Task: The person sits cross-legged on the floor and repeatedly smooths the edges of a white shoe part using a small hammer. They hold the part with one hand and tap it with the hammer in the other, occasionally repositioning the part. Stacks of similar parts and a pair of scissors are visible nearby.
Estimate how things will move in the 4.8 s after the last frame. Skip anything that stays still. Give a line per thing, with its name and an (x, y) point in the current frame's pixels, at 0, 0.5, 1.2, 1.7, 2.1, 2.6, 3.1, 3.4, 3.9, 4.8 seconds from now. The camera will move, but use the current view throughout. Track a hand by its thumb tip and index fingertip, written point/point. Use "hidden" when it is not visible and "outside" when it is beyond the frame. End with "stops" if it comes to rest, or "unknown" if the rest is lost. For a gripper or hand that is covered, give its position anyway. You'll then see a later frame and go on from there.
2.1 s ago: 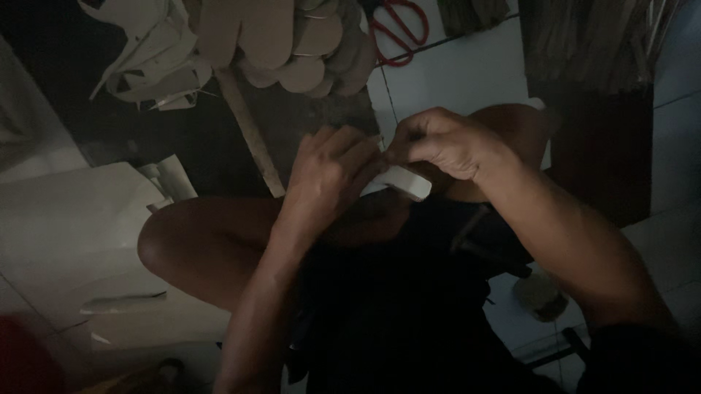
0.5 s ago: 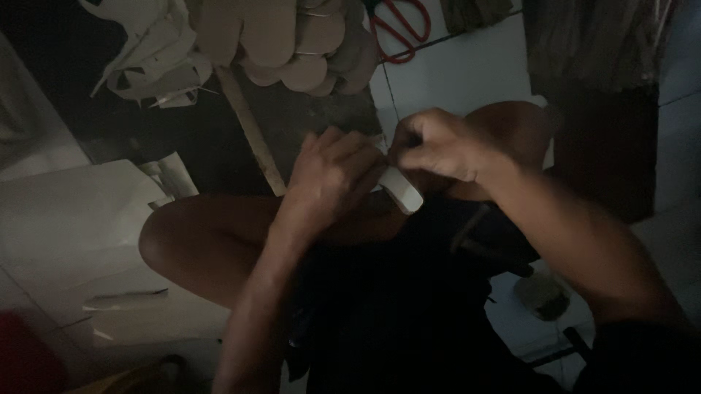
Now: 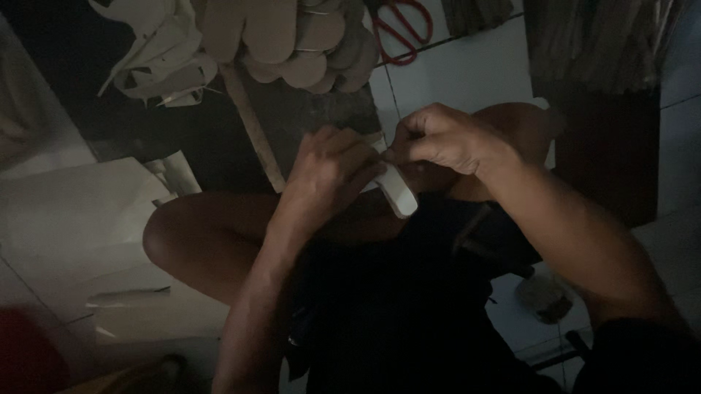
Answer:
white and tan shoe part: (392, 188) (388, 191) (383, 191) (381, 193) (376, 193) (374, 193) (372, 191) (372, 193) (370, 190) (374, 180)
left hand: (378, 167)/(375, 157) (376, 167)/(376, 157) (373, 172)/(370, 160) (375, 170)/(373, 159) (370, 170)/(367, 162) (370, 168)/(367, 161) (371, 171)/(369, 158) (370, 174)/(371, 160) stops

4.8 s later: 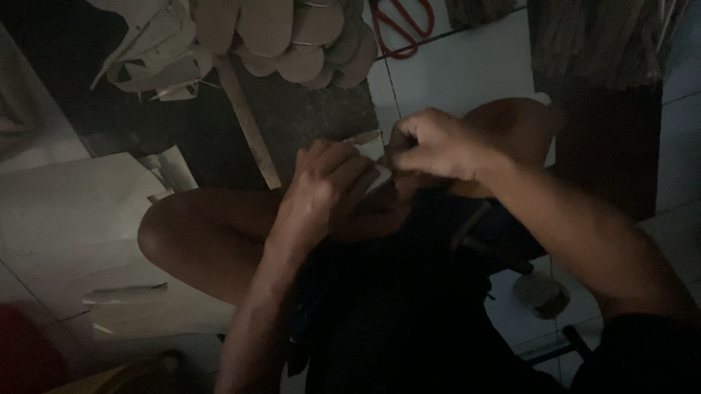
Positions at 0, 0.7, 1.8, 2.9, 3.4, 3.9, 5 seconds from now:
small hammer: (487, 247) (487, 247) (485, 235) (396, 167) (403, 158) (409, 159) (470, 222)
left hand: (367, 178)/(369, 163) (358, 186)/(372, 172) (360, 186)/(359, 169) (372, 170)/(333, 147) (375, 171)/(338, 145) (369, 181)/(363, 163) (372, 195)/(368, 161)
right hand: (396, 163)/(399, 160) (381, 164)/(397, 162) (472, 249)/(482, 231) (399, 182)/(400, 147) (405, 182)/(408, 159) (416, 174)/(419, 148) (481, 228)/(472, 203)

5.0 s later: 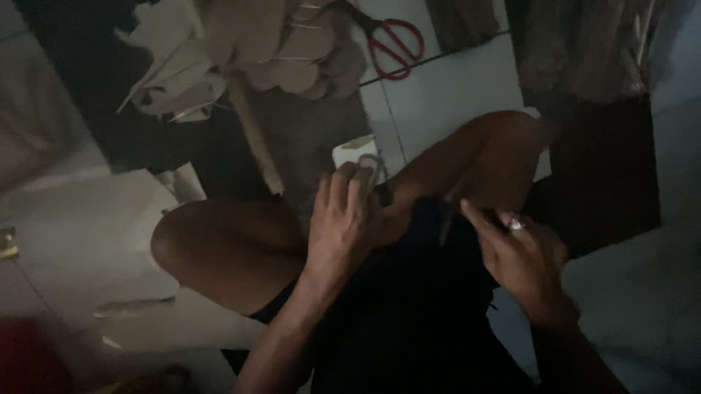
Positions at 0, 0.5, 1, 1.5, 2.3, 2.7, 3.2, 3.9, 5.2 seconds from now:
white and tan shoe part: (371, 174) (483, 195) (556, 150) (553, 137) hidden hidden hidden hidden hidden
white and tan shoe part: (259, 28) hidden hidden hidden (347, 166) (355, 167) (356, 170) (381, 157) (381, 174)
small hammer: (466, 221) (472, 226) (479, 232) stops
left hand: (371, 195)/(366, 163) (452, 216)/(448, 180) (246, 82)/(242, 54) unknown
right hand: (477, 228)/(468, 205) (474, 233)/(470, 213) (558, 169)/(556, 167) (515, 204)/(518, 196) (419, 170)/(419, 151) (378, 166)/(362, 144) (371, 161)/(363, 158) (379, 143)/(381, 149) (384, 161)/(388, 159)

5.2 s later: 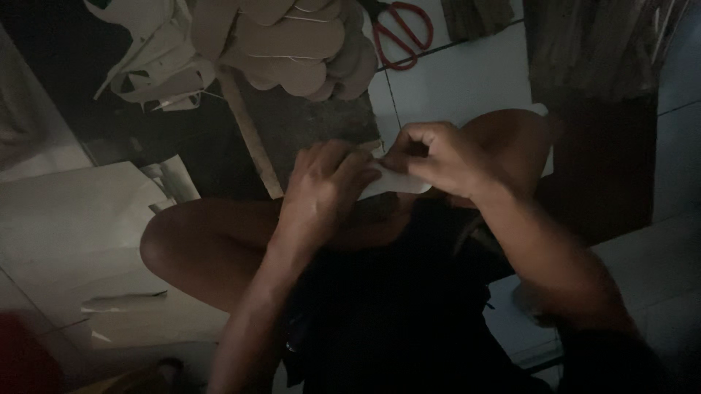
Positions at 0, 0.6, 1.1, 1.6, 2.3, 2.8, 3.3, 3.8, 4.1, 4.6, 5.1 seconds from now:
white and tan shoe part: (389, 181) (389, 180) (390, 182) (391, 181) (392, 181) (392, 182) (391, 187) (391, 190) (389, 191) (386, 192) (384, 194)

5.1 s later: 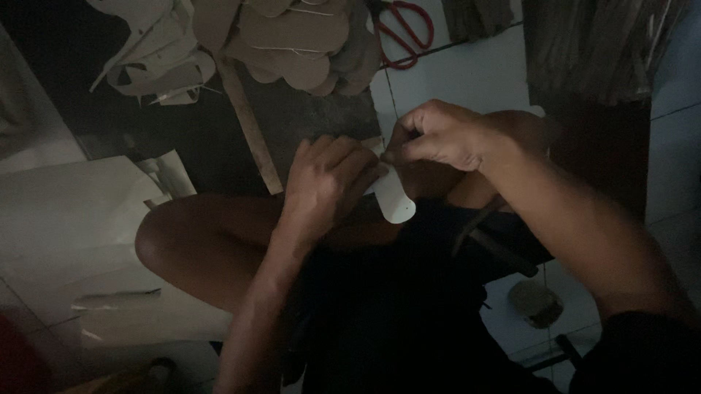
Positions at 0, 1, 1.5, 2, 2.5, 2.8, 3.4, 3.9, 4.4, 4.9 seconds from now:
white and tan shoe part: (390, 193) (384, 192) (380, 194) (377, 196) (372, 199) (372, 199) (369, 200) (367, 196) (367, 196) (370, 190)
left hand: (380, 170)/(372, 160) (378, 168)/(369, 160) (379, 171)/(369, 160) (377, 171)/(371, 160) (377, 171)/(369, 162) (376, 175)/(370, 160) (375, 176)/(371, 166) (375, 180)/(369, 166) (374, 183)/(370, 167) (361, 185)/(371, 168)

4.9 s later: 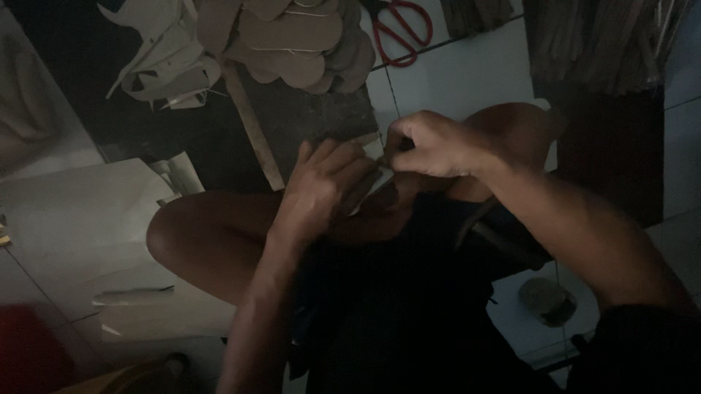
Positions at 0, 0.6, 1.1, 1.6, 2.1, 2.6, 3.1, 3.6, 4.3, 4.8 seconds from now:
white and tan shoe part: (370, 185) (374, 184) (383, 177) (385, 177) (392, 173) (396, 164) (393, 158) (376, 162) stops
small hammer: (493, 236) (493, 236) (493, 236) (493, 236) (493, 236) (493, 236) (493, 236) (495, 217) (410, 161) (406, 151)
left hand: (360, 181)/(369, 163) (358, 190)/(371, 171) (368, 189)/(376, 171) (376, 178)/(384, 160) (380, 183)/(388, 164) (383, 181)/(393, 162) (371, 186)/(378, 166) (364, 193)/(369, 174) (366, 191)/(369, 174) (366, 196)/(370, 181)
right hand: (398, 164)/(394, 158) (390, 164)/(399, 162) (393, 146)/(395, 149) (391, 141)/(392, 150) (395, 138)/(396, 149) (398, 125)/(398, 136) (445, 164)/(455, 148) (488, 228)/(496, 212) (404, 176)/(408, 142) (412, 161)/(420, 156)

